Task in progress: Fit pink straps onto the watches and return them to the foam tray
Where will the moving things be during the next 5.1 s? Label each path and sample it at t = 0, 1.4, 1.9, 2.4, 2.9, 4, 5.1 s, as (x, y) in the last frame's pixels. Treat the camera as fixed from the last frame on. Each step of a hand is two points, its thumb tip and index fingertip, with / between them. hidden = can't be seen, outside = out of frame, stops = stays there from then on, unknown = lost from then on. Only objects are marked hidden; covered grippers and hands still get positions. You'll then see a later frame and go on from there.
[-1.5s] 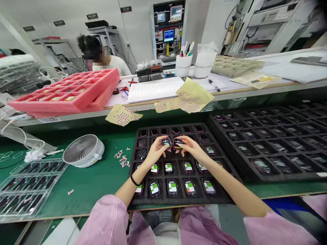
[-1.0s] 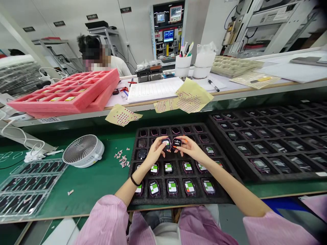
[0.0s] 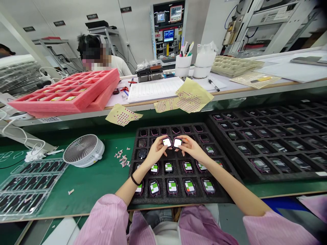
right hand: (178, 146)/(177, 138) (179, 142)/(177, 139) (179, 143)/(178, 139) (181, 140)/(178, 140) (180, 141)/(178, 140) (179, 143)/(179, 140) (179, 144)/(179, 138)

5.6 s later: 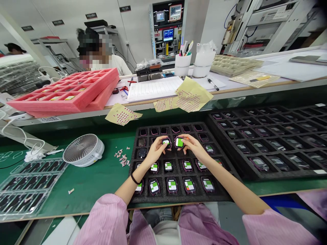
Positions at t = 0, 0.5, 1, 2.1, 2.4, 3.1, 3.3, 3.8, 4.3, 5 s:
purple smartwatch body: (166, 143) (166, 143) (166, 143) (169, 150) stops
purple smartwatch body: (179, 142) (183, 143) (180, 142) (173, 147) stops
orange stick tool: hidden hidden hidden (181, 142) (180, 142) (178, 144) (178, 144) (178, 142) (201, 140) (199, 143)
left hand: (168, 143)/(168, 138) (169, 143)/(168, 138) (171, 147)/(168, 138) (168, 152)/(173, 142) (173, 153)/(173, 141) (175, 156)/(177, 145) (175, 156)/(177, 145) (176, 155)/(174, 142) stops
right hand: (181, 139)/(178, 137) (180, 140)/(182, 138) (179, 143)/(179, 137) (174, 149)/(169, 140) (174, 150)/(169, 141) (172, 155)/(169, 146) (171, 155)/(167, 146) (179, 141)/(175, 142) (197, 134)/(187, 146) (195, 139)/(187, 150)

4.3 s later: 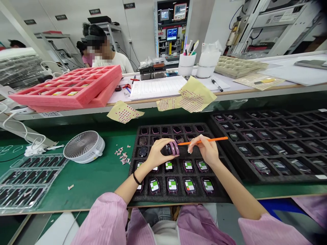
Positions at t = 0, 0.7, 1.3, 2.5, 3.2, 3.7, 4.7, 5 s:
purple smartwatch body: (170, 148) (170, 149) (172, 150) (170, 148) (167, 147) (165, 140) (169, 151) (169, 151)
purple smartwatch body: (175, 148) (175, 148) (176, 150) (175, 147) (174, 145) (179, 145) (182, 151) (182, 151)
orange stick tool: (203, 141) (202, 144) (202, 145) (187, 145) (190, 146) (191, 144) (216, 141) (214, 144)
left hand: (178, 156)/(175, 143) (178, 156)/(175, 143) (178, 156)/(177, 145) (176, 153)/(175, 143) (178, 153)/(175, 140) (169, 145)/(165, 134) (136, 171)/(141, 163) (137, 171)/(141, 162)
right hand: (200, 135)/(189, 146) (198, 139)/(189, 151) (193, 141)/(186, 151) (175, 150)/(184, 148) (180, 145)/(185, 149) (181, 143)/(188, 146) (209, 143)/(208, 144) (208, 143)/(206, 146)

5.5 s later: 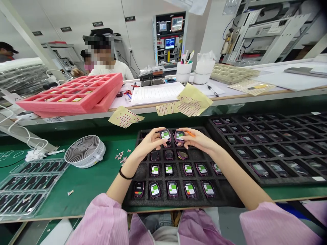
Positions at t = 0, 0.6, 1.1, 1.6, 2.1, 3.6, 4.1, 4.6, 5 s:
purple smartwatch body: (165, 135) (162, 132) (159, 131) (161, 132) (160, 130) (157, 128) stops
purple smartwatch body: (179, 136) (172, 132) (170, 128) stops
orange stick tool: (189, 133) (181, 128) (180, 125) stops
left hand: (168, 140)/(166, 129) (164, 130)/(165, 128) (165, 131)/(162, 128) (163, 129)/(163, 128) (166, 136)/(163, 126) (157, 126)/(158, 123) (158, 128)/(159, 124) (162, 132)/(159, 124) (161, 129)/(159, 124)
right hand: (180, 138)/(176, 131) (173, 133)/(169, 127) (170, 127)/(167, 122) (172, 128)/(168, 122) (173, 125)/(169, 122) (171, 129)/(168, 123) (172, 128)/(168, 122) (171, 132)/(168, 122) (171, 129)/(169, 122)

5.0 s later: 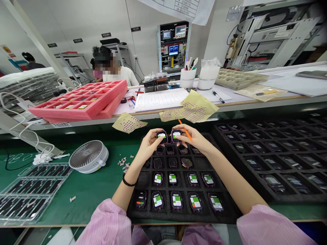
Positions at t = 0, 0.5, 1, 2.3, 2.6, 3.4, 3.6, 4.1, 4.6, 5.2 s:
purple smartwatch body: (161, 136) (162, 139) (161, 137) (160, 142) (160, 142) (161, 137) (166, 140) (167, 144) (167, 148) (167, 145)
purple smartwatch body: (176, 135) (176, 136) (175, 136) (181, 137) (179, 137) (176, 137) (174, 140) (172, 144) (174, 147) (172, 143)
orange stick tool: (185, 131) (185, 130) (185, 131) (186, 132) (185, 131) (183, 133) (182, 135) (179, 139) (180, 141) (211, 130)
left hand: (165, 136)/(163, 131) (161, 134)/(163, 133) (164, 137)/(162, 131) (162, 133)/(162, 137) (164, 134)/(162, 137) (168, 144)/(162, 131) (171, 148)/(169, 135) (173, 149)/(174, 137) (176, 153)/(176, 139) (176, 152)/(172, 136)
right hand: (175, 136)/(173, 129) (176, 133)/(173, 130) (174, 138)/(172, 130) (175, 133)/(174, 133) (175, 136)/(173, 132) (172, 137)/(170, 132) (172, 135)/(167, 134) (171, 146)/(164, 138) (172, 153)/(166, 141) (209, 123)/(188, 126)

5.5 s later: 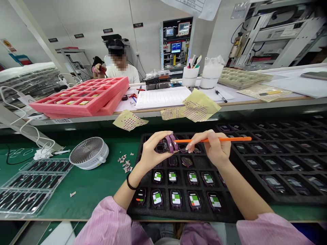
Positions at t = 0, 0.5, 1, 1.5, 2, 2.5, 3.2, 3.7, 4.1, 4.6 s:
purple smartwatch body: (169, 144) (169, 143) (171, 145) (171, 142) (168, 141) (169, 140) (160, 133) (188, 151) (203, 160) (203, 162)
purple smartwatch body: (174, 142) (174, 142) (176, 144) (176, 141) (173, 140) (174, 138) (179, 135) (204, 143) (217, 160) (218, 162)
orange stick tool: (213, 140) (217, 148) (217, 147) (214, 137) (187, 137) (189, 137) (194, 134) (216, 140) (229, 154) (181, 171)
left hand: (178, 151)/(174, 135) (177, 150)/(174, 135) (180, 152)/(177, 137) (178, 149)/(175, 135) (178, 149)/(172, 132) (175, 147)/(175, 139) (168, 142)/(156, 127) (189, 157)/(194, 145) (207, 165)/(205, 155) (153, 182)/(157, 172)
right hand: (209, 132)/(190, 148) (206, 138)/(187, 150) (208, 140)/(188, 152) (203, 132)/(192, 141) (173, 141)/(187, 140) (174, 140)/(189, 140) (182, 134)/(192, 138) (202, 139)/(212, 143) (216, 153)/(226, 157) (176, 173)/(179, 176)

